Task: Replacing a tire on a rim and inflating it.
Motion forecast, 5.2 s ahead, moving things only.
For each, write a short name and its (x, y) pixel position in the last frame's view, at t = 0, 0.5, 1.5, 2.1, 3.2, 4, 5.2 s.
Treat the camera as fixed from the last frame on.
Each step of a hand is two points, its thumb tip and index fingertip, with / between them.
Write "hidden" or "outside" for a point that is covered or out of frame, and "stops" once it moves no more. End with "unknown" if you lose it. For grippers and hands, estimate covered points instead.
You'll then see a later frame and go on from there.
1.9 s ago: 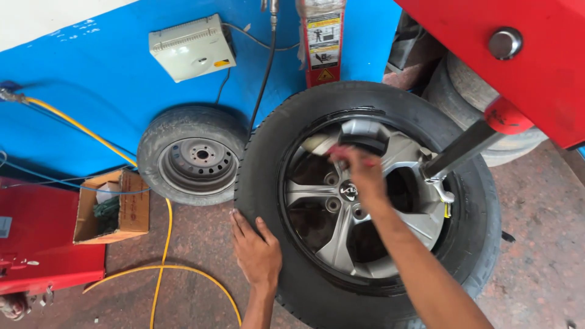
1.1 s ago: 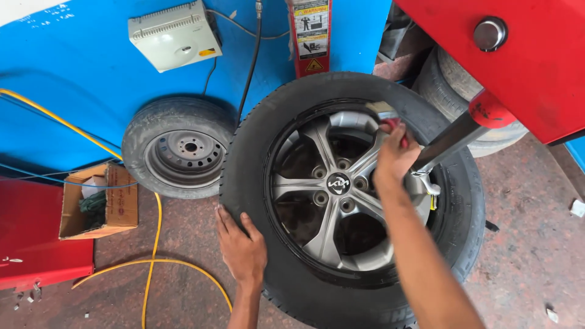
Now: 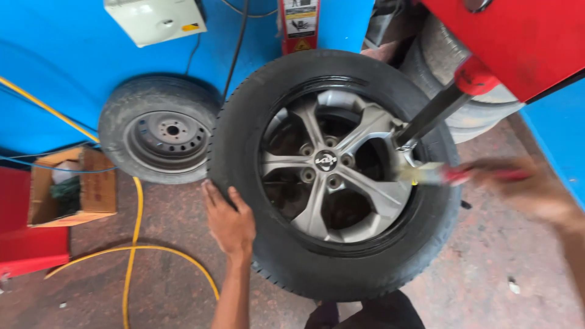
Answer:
red-handled brush: (457, 175) (368, 107) (430, 142) (486, 203) (392, 107) hidden hidden
silver alloy wheel with black tire: (328, 163) (337, 183) (331, 172) (325, 166) (310, 157) (350, 168) (339, 166)
left hand: (232, 188)/(208, 180) (238, 199)/(214, 189) (236, 193)/(211, 186) (263, 211)/(238, 196) (386, 224)/(361, 210) (425, 208)/(401, 193) (410, 195)/(383, 181)
right hand: (465, 176)/(455, 173) (383, 113)/(376, 105) (441, 144)/(434, 141) (497, 202)/(485, 204) (408, 111)/(405, 126) (474, 230)/(460, 236) (458, 246)/(432, 265)

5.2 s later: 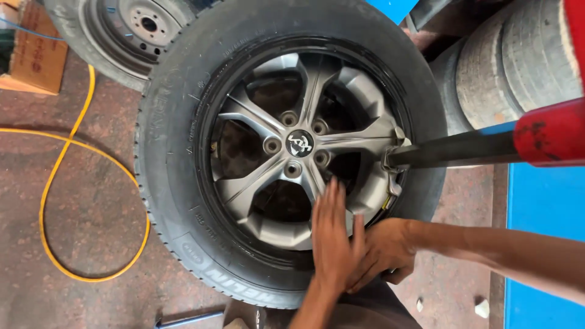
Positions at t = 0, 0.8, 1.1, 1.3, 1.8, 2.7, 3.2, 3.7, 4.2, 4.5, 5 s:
silver alloy wheel with black tire: (299, 143) (295, 139) (293, 139) (292, 137) (296, 150) (297, 127) (301, 122) (305, 124) (297, 122) (305, 112) (298, 102)
left hand: (362, 212)/(339, 183) (381, 85)/(386, 108) (300, 229)/(292, 209) (305, 246)/(289, 218) (308, 257)/(295, 227) (266, 227)/(263, 192) (243, 204)/(248, 169) (227, 164)/(231, 127) (211, 108)/(212, 72) (222, 76)/(224, 38) (219, 52)/(229, 8)
right hand: (389, 280)/(353, 291) (324, 298)/(296, 289) (319, 289)/(301, 280) (322, 290)/(312, 281) (331, 277)/(339, 277) (372, 219)/(410, 213) (395, 202)/(427, 192) (376, 216)/(409, 211) (384, 204)/(417, 190) (374, 211)/(407, 202) (206, 233)/(175, 199)

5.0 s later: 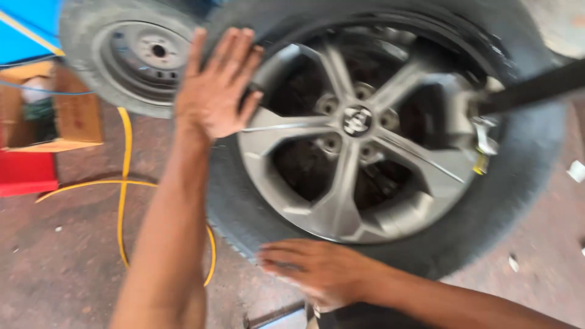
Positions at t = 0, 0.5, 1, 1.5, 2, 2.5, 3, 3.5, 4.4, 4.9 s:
silver alloy wheel with black tire: (357, 122) (354, 124) (344, 124) (353, 113) (361, 134) (364, 126) (367, 103) (367, 100) (375, 95) (359, 91)
left hand: (256, 94)/(255, 47) (272, 94)/(277, 48) (248, 86)/(253, 48) (255, 79)/(259, 40) (261, 79)/(258, 29) (285, 18)/outside outside outside outside outside
right hand: (302, 285)/(263, 261) (217, 267)/(218, 203) (336, 301)/(293, 271) (346, 303)/(305, 270) (339, 305)/(299, 280) (504, 184)/(532, 163) (489, 182)/(540, 164) (512, 164)/(561, 150) (506, 170)/(556, 152) (473, 191)/(523, 177)

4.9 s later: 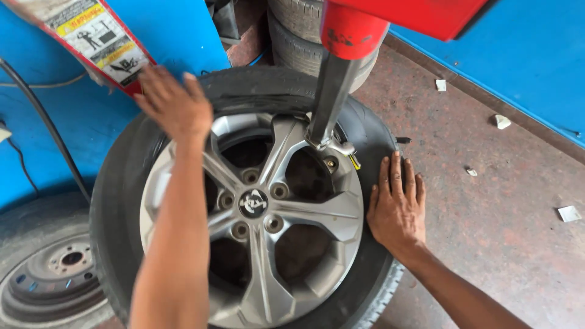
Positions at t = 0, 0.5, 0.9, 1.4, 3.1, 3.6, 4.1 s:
silver alloy wheel with black tire: (253, 204) (264, 218) (273, 223) (255, 216) (266, 193) stops
red tire changer swing arm with steel shaft: (352, 29) (352, 29) (352, 29) (352, 29) outside outside hidden
left hand: (187, 75)/(154, 66) (424, 286)/(402, 242) (406, 321)/(380, 272) (356, 326)/(324, 284) unknown
right hand: (375, 189)/(388, 158) (384, 180)/(393, 149) (391, 216)/(408, 187) (359, 245)/(390, 218) outside outside unknown

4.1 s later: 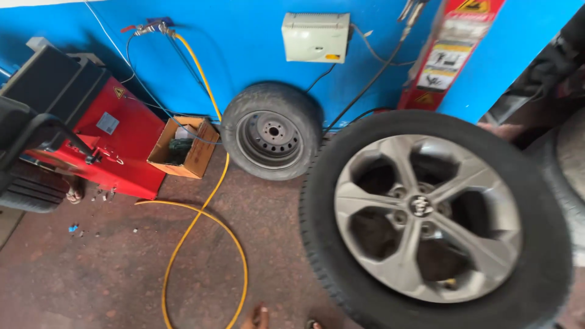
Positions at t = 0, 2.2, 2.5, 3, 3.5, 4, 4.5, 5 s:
metal tire inflator with black hose: (414, 11) (283, 125) (285, 160) (330, 183) (335, 180) (345, 173) (349, 174) (352, 173)

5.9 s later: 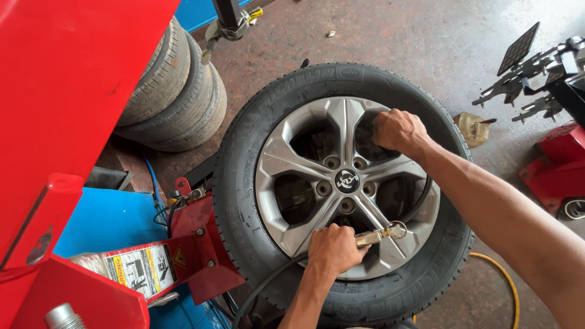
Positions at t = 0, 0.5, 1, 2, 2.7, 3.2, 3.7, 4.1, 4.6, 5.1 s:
metal tire inflator with black hose: (371, 238) (392, 235) (422, 237) (467, 229) (473, 206) (469, 194) (469, 186) (471, 172) (467, 169) (463, 164)
left hand: (367, 250)/(352, 247) (395, 250)/(377, 258) (427, 250)/(406, 256) (477, 234)/(457, 246) (482, 217)/(463, 230) (479, 206)/(463, 218) (479, 190)/(460, 201) (479, 180)/(465, 188) (480, 174)/(466, 186) (477, 172)/(463, 186)
right hand: (378, 131)/(380, 131) (378, 128)/(383, 128) (378, 133)/(388, 129) (376, 130)/(382, 126) (376, 128)/(376, 119) (375, 121)/(374, 111) (387, 117)/(377, 115) (383, 120)/(372, 116) stops

